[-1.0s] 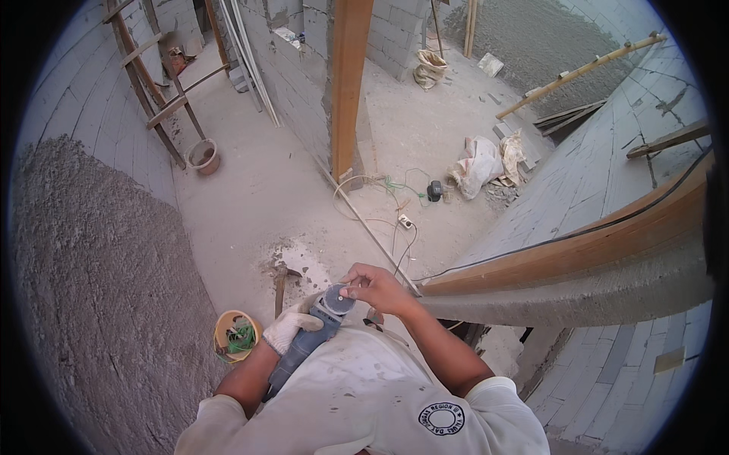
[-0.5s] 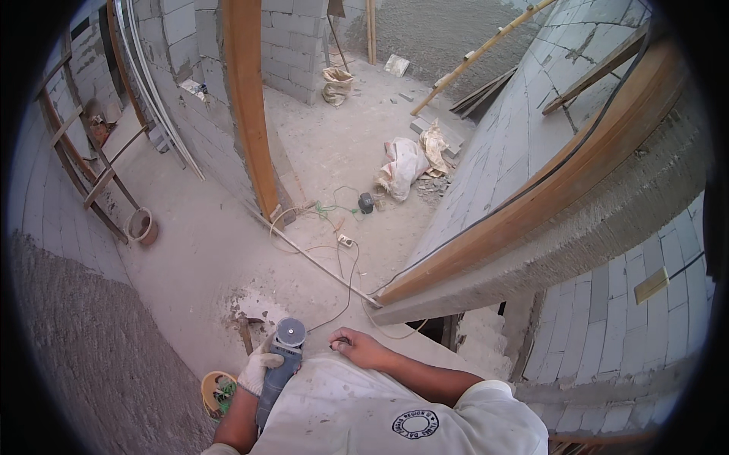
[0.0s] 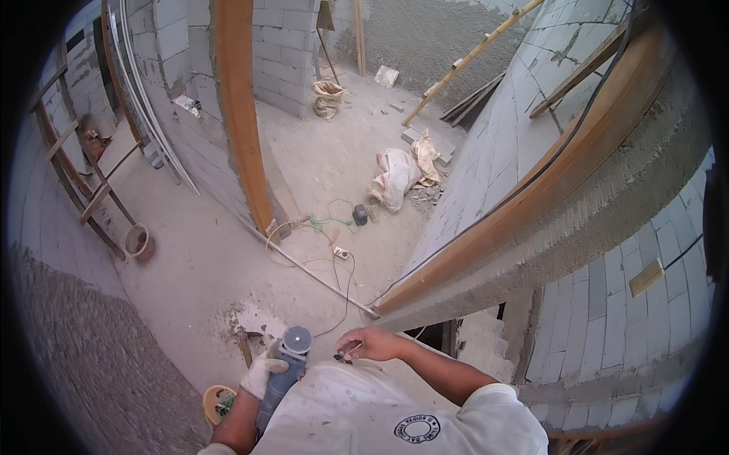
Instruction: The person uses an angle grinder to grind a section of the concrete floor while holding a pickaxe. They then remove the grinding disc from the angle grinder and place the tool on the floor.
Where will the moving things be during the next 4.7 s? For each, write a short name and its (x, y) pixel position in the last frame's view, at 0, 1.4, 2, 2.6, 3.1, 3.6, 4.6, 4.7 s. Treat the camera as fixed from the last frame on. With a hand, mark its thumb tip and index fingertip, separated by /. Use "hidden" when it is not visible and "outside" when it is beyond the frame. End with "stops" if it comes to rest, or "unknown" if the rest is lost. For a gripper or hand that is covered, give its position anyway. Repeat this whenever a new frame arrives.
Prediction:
blue angle grinder: (285, 375) (277, 380) (274, 381) (267, 387) (256, 388) (249, 403) (237, 418) (237, 419)
small metal lock nut: (339, 356) (288, 341) (290, 340) (283, 342) (269, 347) (265, 352) (252, 366) (253, 366)
left hand: (282, 368)/(295, 342) (280, 371)/(291, 345) (280, 372)/(290, 342) (277, 374)/(284, 345) (266, 377)/(278, 350) (260, 379)/(268, 354) (246, 392)/(252, 369) (245, 393)/(251, 370)
right hand: (347, 356)/(337, 348) (297, 347)/(294, 333) (302, 354)/(296, 331) (296, 360)/(295, 337) (272, 357)/(281, 342) (268, 361)/(268, 343) (254, 368)/(246, 361) (255, 369)/(247, 361)

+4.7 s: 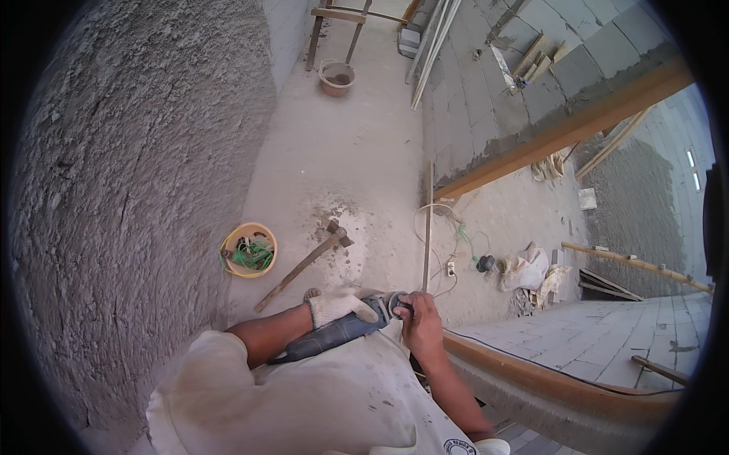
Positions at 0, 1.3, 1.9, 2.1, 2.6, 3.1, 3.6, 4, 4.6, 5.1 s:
blue angle grinder: (345, 329) (507, 242) (479, 308) (473, 313) (456, 316) stops
black power cord with plug: (449, 287) (520, 241) (437, 286) (420, 285) (401, 287) (427, 288) (420, 287) (439, 290) (470, 296) (452, 283)
small metal lock nut: (401, 305) (500, 217) (499, 299) (493, 307) (472, 312) (482, 306) (482, 306) (482, 306) hidden hidden
left hand: (375, 317)/(391, 303) (443, 284)/(434, 273) (435, 241)/(430, 231) (449, 243)/(444, 236) (441, 259)/(440, 251) (466, 273)/(461, 274) (446, 272)/(449, 270) (460, 269)/(460, 265) (420, 234)/(411, 230) (353, 274)/(337, 261)
right hand: (399, 308)/(406, 300) (513, 263)/(517, 254) (469, 307)/(467, 318) (466, 310)/(463, 318) (447, 313)/(448, 320) (453, 275)/(453, 279) (450, 273)/(444, 274) (472, 297)/(470, 294) (540, 327)/(539, 329) (418, 313)/(419, 310)

